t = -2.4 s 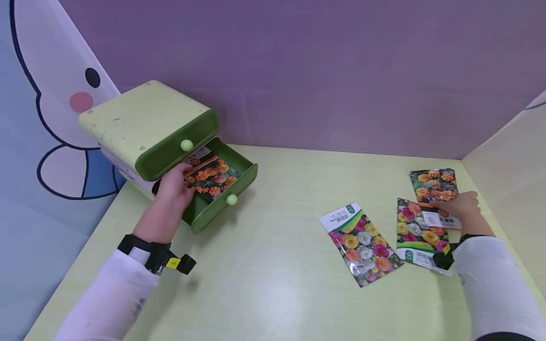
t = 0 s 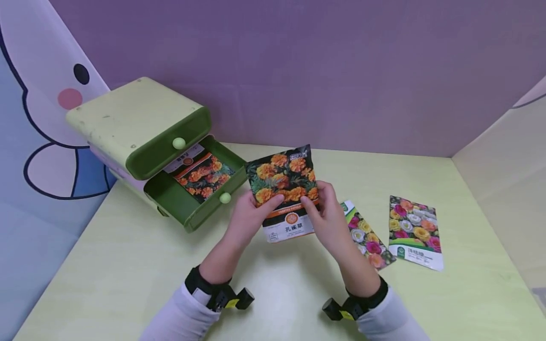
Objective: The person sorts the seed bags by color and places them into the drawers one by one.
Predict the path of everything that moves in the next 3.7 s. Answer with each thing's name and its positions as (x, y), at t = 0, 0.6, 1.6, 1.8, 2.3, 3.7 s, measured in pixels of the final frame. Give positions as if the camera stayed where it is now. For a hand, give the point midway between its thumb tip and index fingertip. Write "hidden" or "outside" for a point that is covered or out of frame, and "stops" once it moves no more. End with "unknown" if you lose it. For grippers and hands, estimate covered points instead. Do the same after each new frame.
orange marigold seed packet: (285, 193) (283, 196) (209, 191) (210, 193) (209, 181) (200, 176)
left hand: (278, 190) (277, 192) (200, 174) (197, 179) (198, 177) (189, 166)
right hand: (301, 189) (299, 191) (267, 192) (252, 192) (236, 196) (226, 198)

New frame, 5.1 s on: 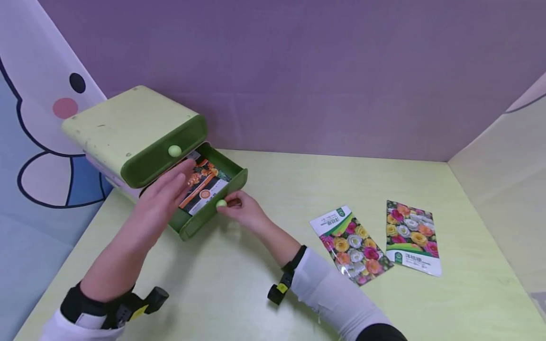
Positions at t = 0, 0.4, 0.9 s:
left hand: (190, 165) (154, 118) (138, 107)

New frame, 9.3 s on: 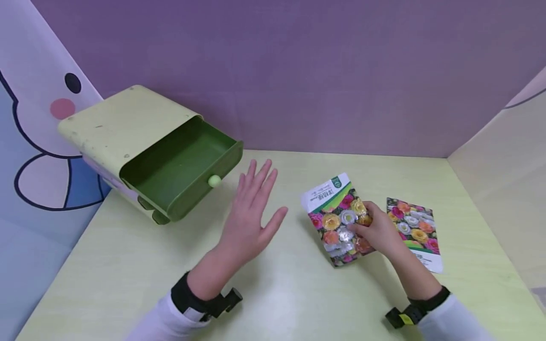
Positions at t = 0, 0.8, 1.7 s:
multicolored flower seed packet: hidden (301, 203) (275, 202)

